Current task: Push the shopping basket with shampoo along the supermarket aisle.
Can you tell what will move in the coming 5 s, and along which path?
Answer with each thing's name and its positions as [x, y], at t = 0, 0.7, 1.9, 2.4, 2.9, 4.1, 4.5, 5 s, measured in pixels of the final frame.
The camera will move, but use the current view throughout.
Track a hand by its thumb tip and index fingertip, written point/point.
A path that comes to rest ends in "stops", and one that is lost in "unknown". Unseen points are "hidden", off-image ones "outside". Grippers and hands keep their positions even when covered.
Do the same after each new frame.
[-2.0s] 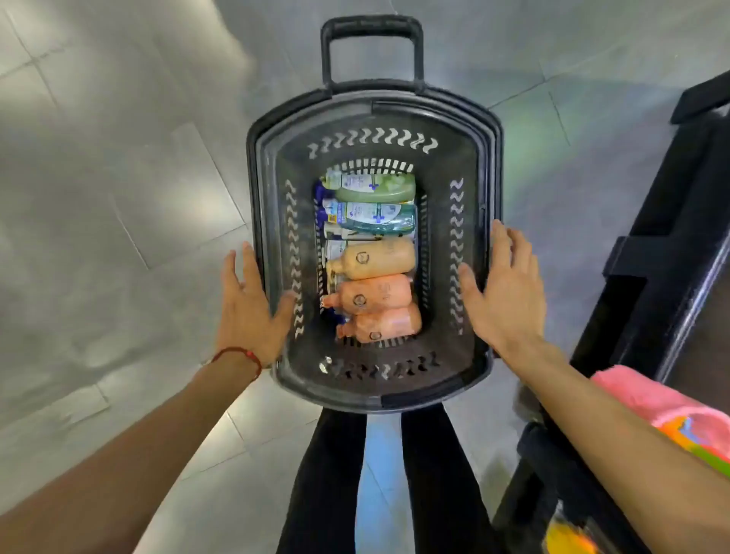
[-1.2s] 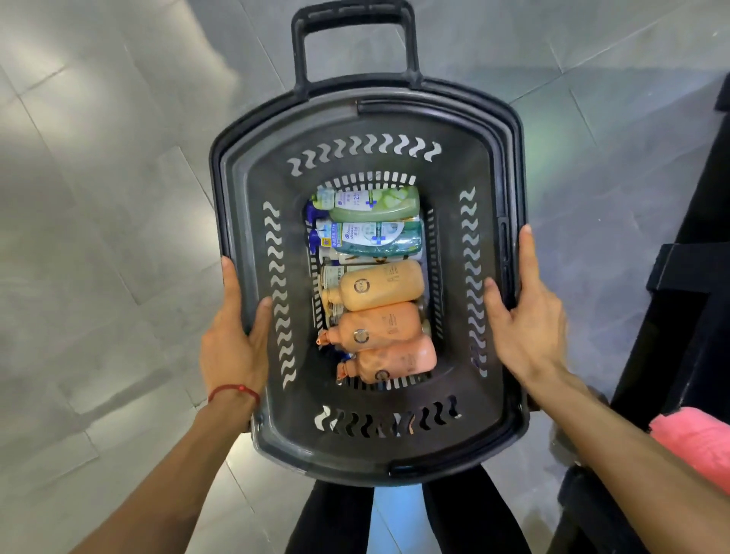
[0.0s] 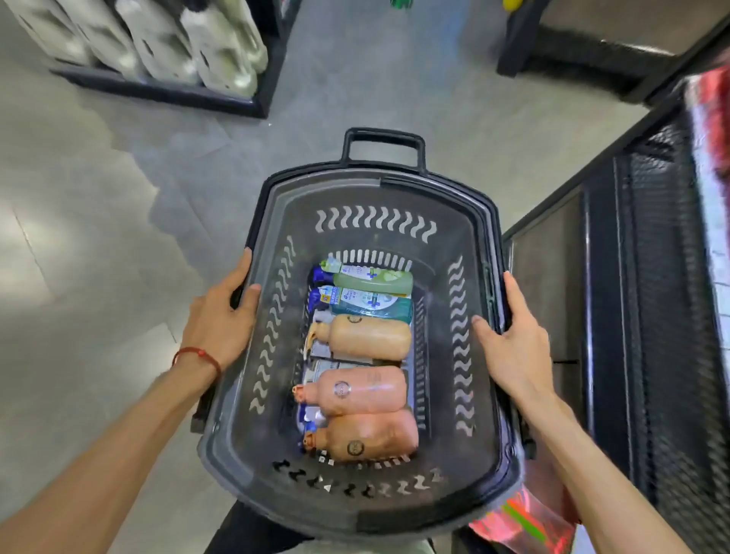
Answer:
black shopping basket: [367, 348] [376, 75] outside outside outside outside outside outside
teal Head & Shoulders bottle: [365, 303] [373, 71] outside outside outside outside outside outside
green Head & Shoulders bottle: [367, 279] [375, 67] outside outside outside outside outside outside
beige pump bottle: [365, 338] [373, 82] outside outside outside outside outside outside
pink pump bottle: [357, 391] [363, 131] outside outside outside outside outside outside
left hand: [255, 280]/[247, 244] [288, 18]/outside outside outside outside outside outside outside
right hand: [480, 316]/[516, 267] [465, 69]/[498, 29] outside outside outside outside outside outside

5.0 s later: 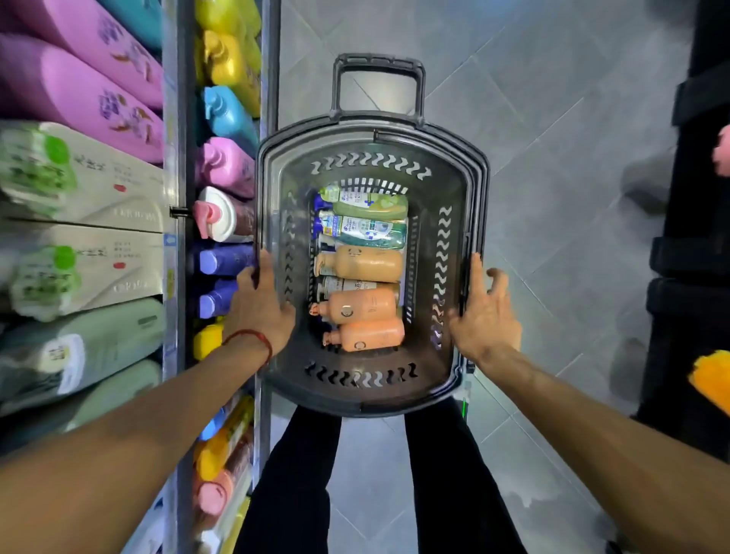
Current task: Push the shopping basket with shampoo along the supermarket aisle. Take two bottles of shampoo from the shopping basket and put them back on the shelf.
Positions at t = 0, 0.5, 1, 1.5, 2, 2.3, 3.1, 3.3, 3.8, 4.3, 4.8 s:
black shopping basket: [368, 265] [353, 273] stops
left hand: [286, 302]/[264, 250] [259, 444]/[235, 336] unknown
right hand: [449, 308]/[475, 256] [492, 422]/[506, 309] unknown

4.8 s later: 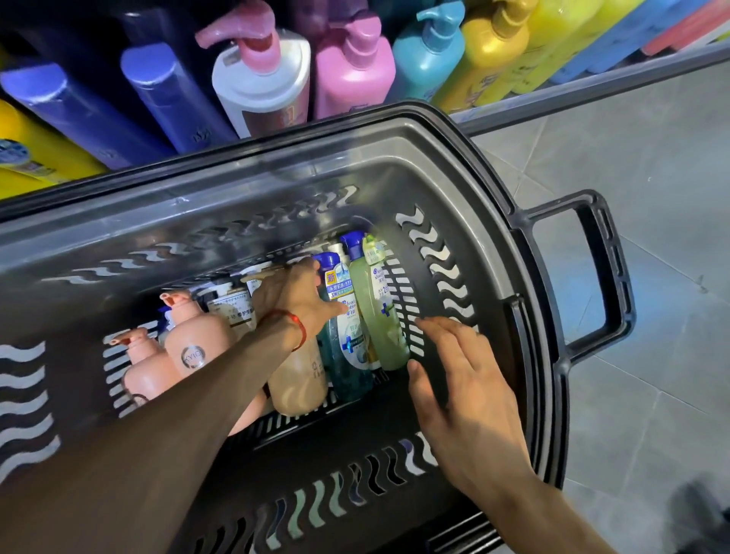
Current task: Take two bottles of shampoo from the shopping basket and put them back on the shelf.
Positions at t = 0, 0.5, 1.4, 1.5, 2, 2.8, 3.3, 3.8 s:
teal Head & Shoulders bottle: [344, 329] [344, 328] [339, 329] [331, 341] [263, 380] [246, 385] hidden hidden
green Head & Shoulders bottle: [379, 305] [379, 305] [379, 305] [379, 305] [374, 294] [354, 327] [321, 468] hidden
left hand: [351, 306]/[322, 275] [363, 338]/[322, 266] [358, 335]/[331, 286] [348, 336]/[326, 288] [260, 338]/[260, 327] [239, 343]/[233, 337] outside unknown
right hand: [415, 363]/[415, 323] [417, 364]/[419, 323] [417, 372]/[416, 331] [414, 370]/[414, 329] [390, 322]/[393, 299] [343, 360]/[367, 332] outside/[316, 490] unknown

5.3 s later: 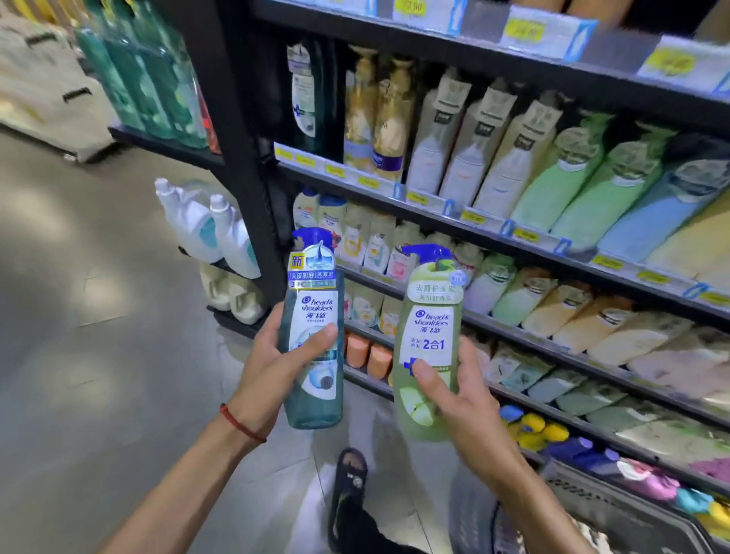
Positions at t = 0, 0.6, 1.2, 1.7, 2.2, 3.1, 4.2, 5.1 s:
teal Head & Shoulders bottle: [313, 334] [264, 193] [239, 154] [229, 152] [232, 149] [234, 155] [254, 151] [301, 100]
green Head & Shoulders bottle: [428, 346] [349, 194] [297, 113] [311, 100] [318, 111] [325, 106] stops
left hand: [336, 331]/[321, 303] [267, 173]/[266, 162] [231, 139]/[239, 127] [220, 139]/[230, 125] [223, 136]/[231, 122] [228, 142]/[236, 126] [248, 146]/[244, 130] [291, 103]/[285, 75]
right hand: [418, 364]/[428, 329] [333, 215]/[351, 193] [288, 135]/[292, 110] [303, 120]/[307, 102] [308, 130]/[325, 115] [317, 127]/[345, 114] [327, 159]/[340, 144] [357, 195]/[354, 166]

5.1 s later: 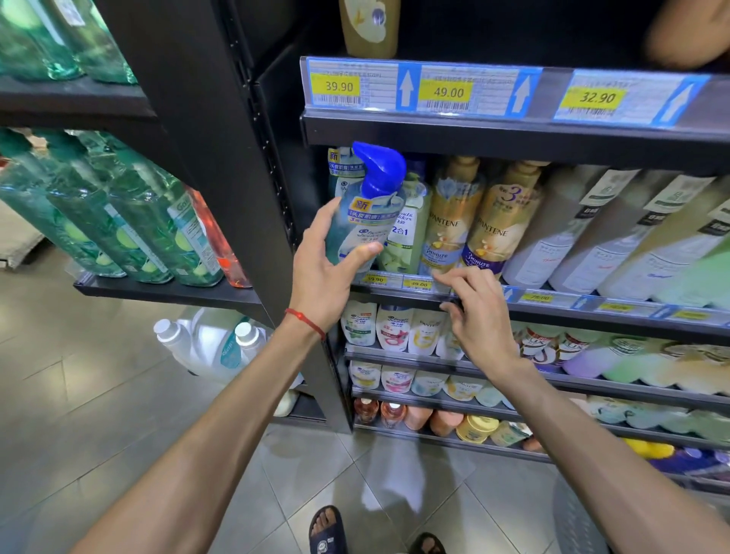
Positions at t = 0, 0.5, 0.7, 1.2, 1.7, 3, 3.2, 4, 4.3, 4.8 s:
teal Head & Shoulders bottle: [363, 215] [352, 207] [350, 213] [350, 217] [351, 213] [343, 210] [343, 210] [343, 210] hidden hidden
left hand: [375, 241]/[352, 200] [368, 229]/[342, 195] [366, 233]/[343, 206] [363, 236]/[342, 219] [359, 237]/[335, 221] [389, 333]/[376, 295] [409, 361]/[397, 317] outside/[553, 494] outside outside
right hand: [451, 306]/[441, 274] [449, 306]/[445, 273] [447, 306]/[449, 273] [445, 304]/[457, 278] [444, 304]/[456, 278] [464, 324]/[470, 291] [473, 352]/[486, 316] outside outside outside

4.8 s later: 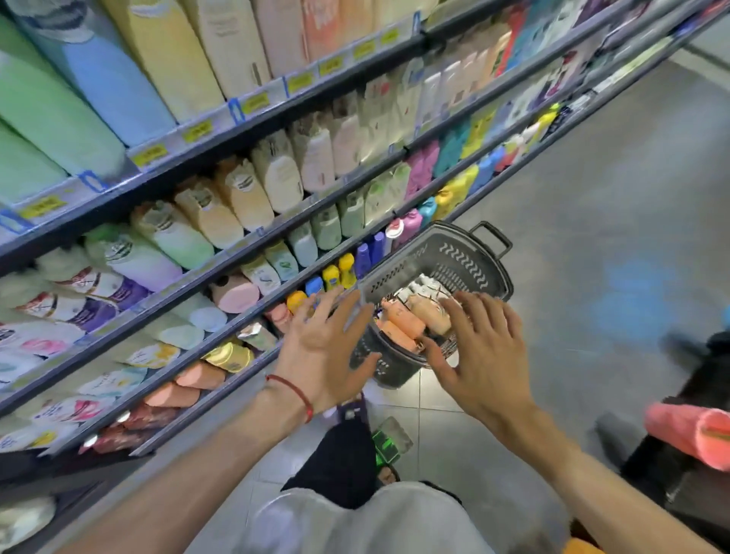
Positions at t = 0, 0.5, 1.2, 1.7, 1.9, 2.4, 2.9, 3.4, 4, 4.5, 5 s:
beige pump bottle: [429, 313] [429, 313] [429, 313] [429, 313] [429, 313] [428, 315] [432, 308] [437, 292] [436, 291] [440, 293] [444, 288]
left hand: [376, 353]/[362, 311] [426, 256]/[416, 232] [458, 269]/[435, 262] [427, 304]/[411, 298] [422, 313]/[406, 306] [418, 321]/[403, 319] [417, 318]/[402, 316] [413, 318]/[393, 322] [415, 313]/[392, 325] [422, 316]/[404, 319] [427, 311]/[405, 317]
right hand: [432, 336]/[450, 305] [477, 233]/[489, 214] [482, 247]/[475, 232] [449, 288]/[447, 277] [437, 304]/[437, 293] [432, 323]/[431, 317] [432, 318]/[439, 305] [436, 301]/[440, 288] [435, 298]/[438, 290] [438, 299]/[443, 291] [441, 290]/[444, 287]

